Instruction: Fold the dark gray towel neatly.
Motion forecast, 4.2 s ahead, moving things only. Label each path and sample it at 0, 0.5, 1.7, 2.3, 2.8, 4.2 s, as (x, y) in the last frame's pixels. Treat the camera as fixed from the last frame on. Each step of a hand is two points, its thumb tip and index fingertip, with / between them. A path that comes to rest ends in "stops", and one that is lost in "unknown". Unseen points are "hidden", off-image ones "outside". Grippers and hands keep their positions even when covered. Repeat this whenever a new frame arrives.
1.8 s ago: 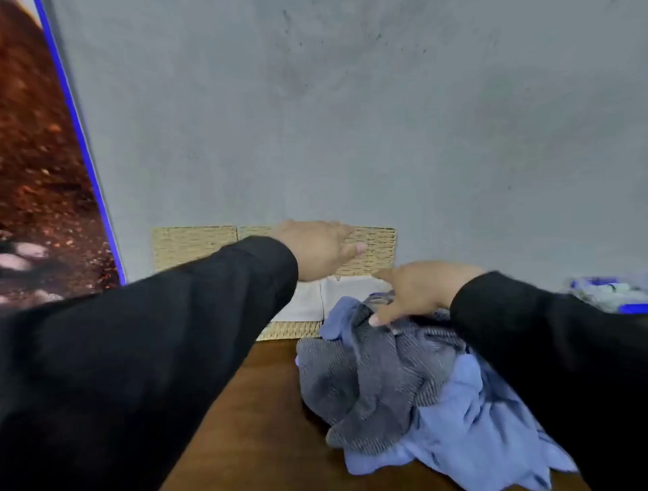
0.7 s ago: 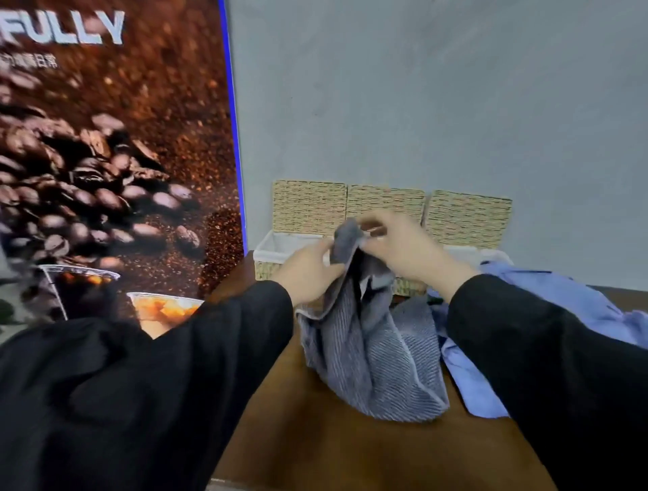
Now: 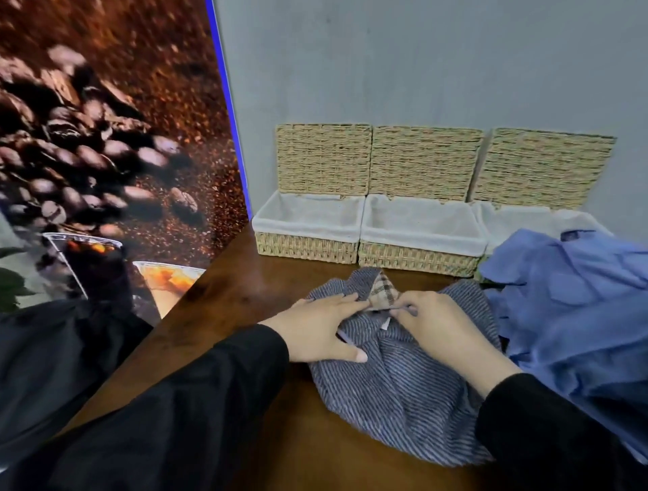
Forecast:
dark gray striped towel: (400, 375) (369, 329) (376, 311) (374, 303) (347, 300) (349, 308)
left hand: (366, 351)/(369, 298) (303, 248)/(311, 257) (289, 315)/(283, 312) (252, 217)/(266, 221) (331, 381)/(329, 349) (277, 271)/(276, 275)
right hand: (395, 308)/(393, 314) (430, 271)/(421, 273) (433, 356)/(461, 333) (485, 237)/(493, 257) (346, 387)/(344, 352) (396, 334)/(415, 345)

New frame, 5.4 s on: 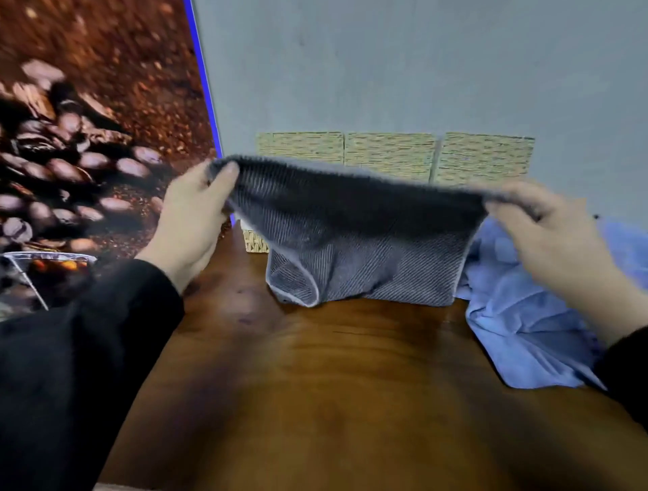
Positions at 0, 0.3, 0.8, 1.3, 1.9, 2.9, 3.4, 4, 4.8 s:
dark gray striped towel: (359, 233) (357, 305) (354, 334) (352, 334) (352, 334) (353, 331) (363, 352) (351, 357) (355, 351)
left hand: (234, 168)/(250, 171) (263, 309)/(264, 332) (295, 295)/(299, 276) (298, 288)/(300, 267) (292, 253)/(292, 246) (308, 263)/(307, 243) (262, 265)/(274, 255) (263, 372)/(288, 354) (259, 426)/(266, 397)
right hand: (486, 199)/(467, 196) (448, 361)/(450, 373) (378, 351)/(370, 312) (376, 370)/(368, 320) (371, 247)/(367, 240) (320, 255)/(317, 256) (435, 257)/(428, 266) (435, 381)/(411, 366) (461, 458)/(448, 422)

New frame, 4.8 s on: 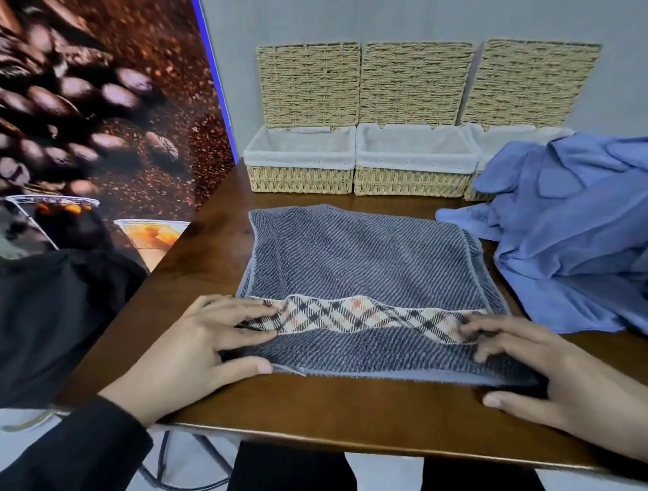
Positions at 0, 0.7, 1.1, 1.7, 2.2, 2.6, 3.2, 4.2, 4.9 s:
dark gray striped towel: (370, 294) (343, 272) (339, 279) (327, 272) (350, 235) (336, 215) (414, 126) (365, 301) (353, 281)
left hand: (271, 365)/(277, 338) (402, 317)/(405, 304) (352, 276)/(365, 272) (315, 246)/(335, 248) (254, 133)/(277, 137) (197, 90)/(222, 85) (174, 14)/(204, 5) (329, 259)/(326, 231) (383, 387)/(383, 340)
right hand: (487, 401)/(474, 365) (429, 339)/(436, 333) (464, 285)/(453, 254) (432, 258)/(436, 263) (516, 222)/(492, 235) (506, 222)/(545, 235) outside (404, 283)/(396, 247) (414, 374)/(397, 360)

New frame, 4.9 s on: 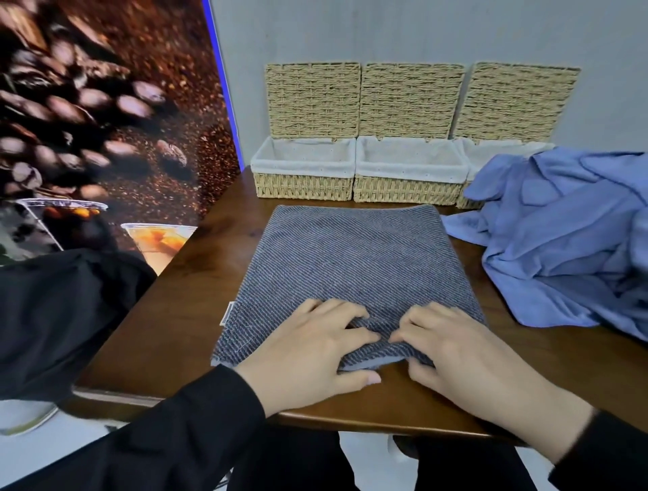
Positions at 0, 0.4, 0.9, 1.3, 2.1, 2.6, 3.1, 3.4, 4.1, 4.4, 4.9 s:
dark gray striped towel: (352, 278) (356, 268) (358, 265) (356, 265) (363, 265) (359, 262) (358, 258) (363, 259) (360, 251) (361, 250) (365, 257)
left hand: (379, 371)/(379, 332) (290, 324)/(301, 304) (277, 263)/(274, 269) (272, 261)/(271, 262) (274, 261)/(270, 254) (324, 317)/(329, 272) (264, 300)/(277, 269) (256, 263)/(258, 266) (369, 292)/(365, 250) (313, 276)/(305, 244) (269, 245)/(264, 242)
right hand: (407, 362)/(392, 350) (446, 333)/(425, 311) (453, 262)/(435, 259) (435, 325)/(425, 250) (455, 289)/(461, 273) (417, 321)/(399, 276) (455, 301)/(438, 283) (461, 272)/(465, 280) (382, 289)/(376, 249) (415, 283)/(408, 247) (447, 250)/(447, 236)

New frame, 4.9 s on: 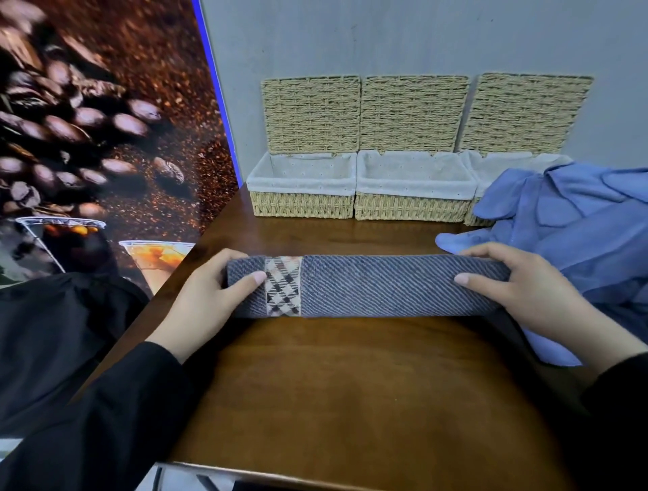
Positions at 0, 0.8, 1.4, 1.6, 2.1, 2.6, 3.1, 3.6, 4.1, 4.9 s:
dark gray striped towel: (367, 286) (356, 288) (356, 288) (354, 286) (370, 279) (370, 326) (358, 318) (352, 278) (334, 256) (327, 256)
left hand: (262, 274)/(257, 270) (355, 298)/(351, 262) (312, 312)/(303, 264) (276, 313)/(273, 268) (268, 178)/(255, 165) (336, 277)/(333, 253) (332, 313)/(341, 289) (363, 329)/(349, 254) (313, 230)/(322, 218) (326, 224)/(320, 225)
right hand: (457, 278)/(457, 263) (375, 300)/(368, 264) (387, 320)/(377, 272) (387, 305)/(378, 267) (399, 270)/(392, 270) (438, 353)/(400, 326) (389, 345)/(371, 321) (371, 302)/(365, 301) unknown

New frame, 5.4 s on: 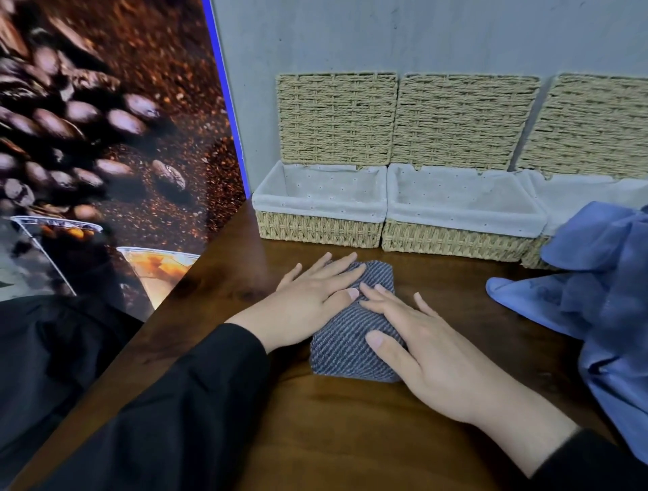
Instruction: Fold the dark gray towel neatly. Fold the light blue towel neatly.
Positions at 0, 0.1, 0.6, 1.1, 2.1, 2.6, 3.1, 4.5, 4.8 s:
dark gray striped towel: (352, 324) (352, 324) (354, 312) (323, 277) (301, 246) stops
light blue towel: (602, 304) (602, 304) (602, 304) (602, 304) (602, 304) (602, 304) (602, 304) outside outside
left hand: (354, 288)/(366, 265) (354, 287)/(366, 266) (345, 321)/(359, 295) (305, 272)/(314, 248) (320, 267)/(321, 244) (324, 260)/(325, 234) (539, 323)/(530, 267) outside (470, 121)/(526, 120)
right hand: (371, 331)/(356, 294) (371, 337)/(357, 294) (378, 303)/(364, 306) (354, 290)/(348, 259) (334, 288)/(333, 243) (345, 278)/(350, 234) outside outside (543, 247)/(620, 277)

